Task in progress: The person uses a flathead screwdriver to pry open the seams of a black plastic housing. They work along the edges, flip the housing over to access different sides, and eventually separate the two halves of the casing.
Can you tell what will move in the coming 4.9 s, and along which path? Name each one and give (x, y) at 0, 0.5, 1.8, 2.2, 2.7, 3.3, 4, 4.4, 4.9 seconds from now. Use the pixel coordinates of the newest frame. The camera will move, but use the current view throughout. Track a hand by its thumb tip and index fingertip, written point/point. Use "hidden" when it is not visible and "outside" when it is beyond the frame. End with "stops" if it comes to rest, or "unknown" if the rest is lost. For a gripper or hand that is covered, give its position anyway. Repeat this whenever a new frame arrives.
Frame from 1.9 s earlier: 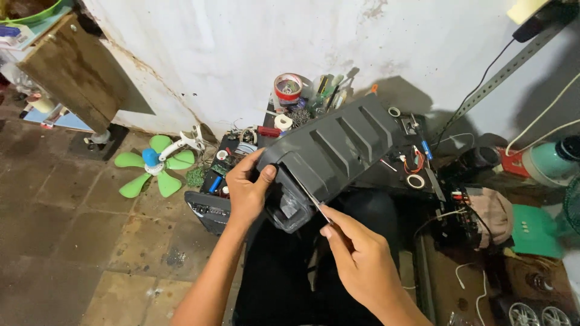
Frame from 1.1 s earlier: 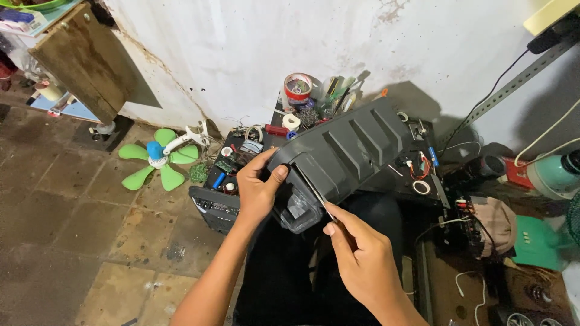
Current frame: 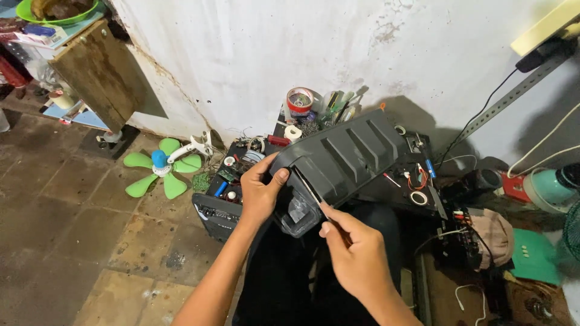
amber-handled screwdriver: (325, 214) (328, 217) (332, 215) (332, 216) (336, 219) (341, 210) (344, 215) (347, 218) (350, 219)
left hand: (285, 170)/(284, 154) (288, 171)/(285, 155) (291, 170)/(289, 154) (292, 170)/(290, 154) (295, 173)/(292, 156) (302, 175)/(296, 155) stops
right hand: (328, 228)/(323, 205) (333, 227)/(325, 210) (334, 230)/(328, 208) (334, 231)/(329, 208) (339, 226)/(329, 208) (347, 227)/(344, 213) (348, 224)/(347, 222) (338, 227)/(351, 220) (340, 226)/(360, 236)

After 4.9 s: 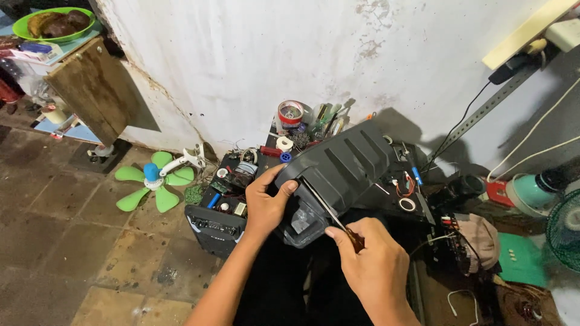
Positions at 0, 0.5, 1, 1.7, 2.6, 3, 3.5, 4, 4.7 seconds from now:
black ribbed plastic housing: (333, 177) (333, 176) (331, 176) (332, 176) (333, 177) (333, 195) (332, 192) (339, 189) (329, 162)
amber-handled screwdriver: (341, 225) (335, 217) (340, 222) (334, 217) (351, 231) (392, 237) (388, 231) (385, 225) (352, 237)
left hand: (294, 181)/(290, 165) (293, 180)/(292, 165) (292, 178)/(289, 163) (293, 178)/(291, 164) (293, 179)/(289, 163) (370, 251)/(366, 223) (370, 274)/(351, 261) (375, 254)/(368, 236) (297, 183)/(286, 167)
right hand: (331, 231)/(351, 240) (341, 225)/(343, 229) (330, 228)/(349, 226) (339, 226)/(343, 232) (346, 241)/(355, 242) (390, 244)/(368, 232) (376, 241)/(360, 237) (374, 239)/(366, 244) (360, 251)/(359, 240)

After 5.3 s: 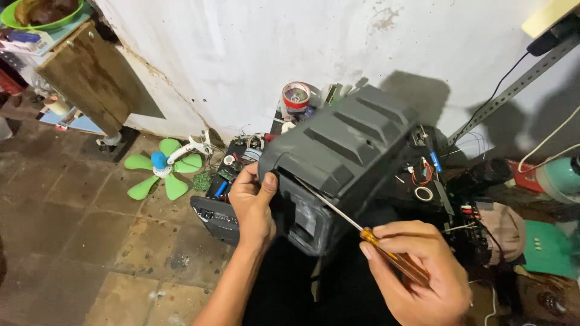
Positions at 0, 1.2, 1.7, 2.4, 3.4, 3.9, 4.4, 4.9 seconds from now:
black ribbed plastic housing: (335, 163) (397, 234) (395, 234) stops
amber-handled screwdriver: (362, 231) (316, 253) (315, 241) (310, 238) (311, 240) (309, 233) (306, 231) (298, 214)
left hand: (272, 174)/(270, 174) (291, 195)/(310, 198) (291, 189)/(307, 194) (290, 188)/(306, 196) (291, 188)/(306, 192) (290, 188)/(303, 199) stops
right hand: (364, 244)/(380, 243) (322, 271)/(320, 263) (303, 254)/(315, 240) (299, 252)/(310, 239) (300, 253)/(311, 238) (296, 245)/(314, 230) (292, 241)/(316, 242) (292, 231)/(310, 238)

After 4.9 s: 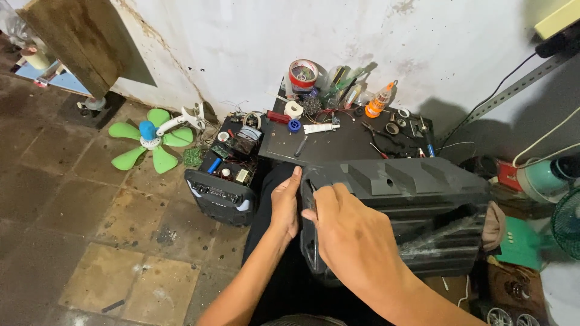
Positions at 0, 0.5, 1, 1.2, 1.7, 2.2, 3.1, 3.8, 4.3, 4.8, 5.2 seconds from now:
left hand: (299, 168)/(310, 178) (299, 169)/(312, 178) (298, 169)/(311, 177) (298, 169)/(310, 180) (297, 169)/(299, 190) (296, 168)/(306, 184) (297, 170)/(310, 181) (302, 173)/(300, 192) (303, 177)/(307, 185) stops
right hand: (309, 208)/(328, 216) (325, 216)/(325, 209) (318, 213)/(333, 222) (343, 212)/(329, 219) (313, 205)/(327, 217) (345, 212)/(330, 213) (354, 215)/(332, 216) (340, 221)/(336, 230) (350, 213)/(334, 216) (340, 217)/(321, 200) (349, 212)/(336, 222)

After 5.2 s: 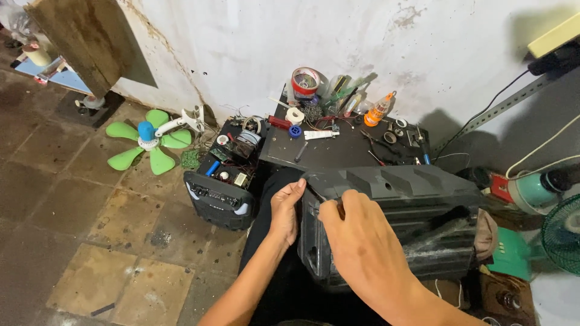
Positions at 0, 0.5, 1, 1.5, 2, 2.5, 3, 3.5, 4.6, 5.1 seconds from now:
black ribbed plastic housing: (391, 225) (390, 225) (389, 226) (392, 225) (392, 225) (390, 225) (389, 234) (383, 230) (385, 221) (376, 195)
amber-handled screwdriver: (326, 201) (328, 199) (321, 199) (323, 196) (326, 199) (344, 200) (371, 147) (381, 142) (328, 186) (371, 170)
left hand: (304, 181)/(308, 187) (304, 181)/(305, 191) (304, 181)/(307, 191) (303, 182)/(307, 190) (303, 181)/(308, 189) (304, 181)/(308, 188) (307, 182)/(297, 204) (376, 175)/(355, 182) (337, 152)/(350, 158) (342, 155)/(342, 151)
right hand: (351, 216)/(339, 226) (322, 216)/(321, 208) (341, 220)/(321, 219) (358, 214)/(340, 227) (349, 215)/(337, 225) (354, 215)/(345, 208) (382, 148)/(396, 154) (395, 140)/(385, 129) (329, 193)/(334, 184) (380, 183)/(376, 172)

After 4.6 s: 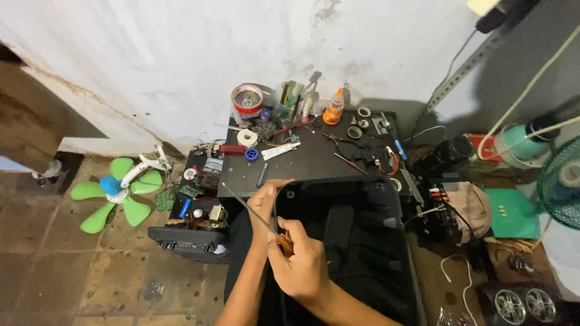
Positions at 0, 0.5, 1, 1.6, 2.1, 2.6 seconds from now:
black ribbed plastic housing: (343, 252) (322, 231) (327, 235) (329, 241) (326, 243) (328, 250)
amber-handled screwdriver: (270, 229) (313, 200) (379, 148) (320, 169) (295, 169) (282, 188)
left hand: (274, 186)/(294, 186) (274, 194)/(280, 183) (270, 193)/(282, 184) stops
right hand: (273, 237)/(277, 225) (324, 214)/(318, 202) (393, 155)/(399, 145) (314, 171)/(320, 166) (284, 176)/(295, 172) (269, 198)/(275, 193)

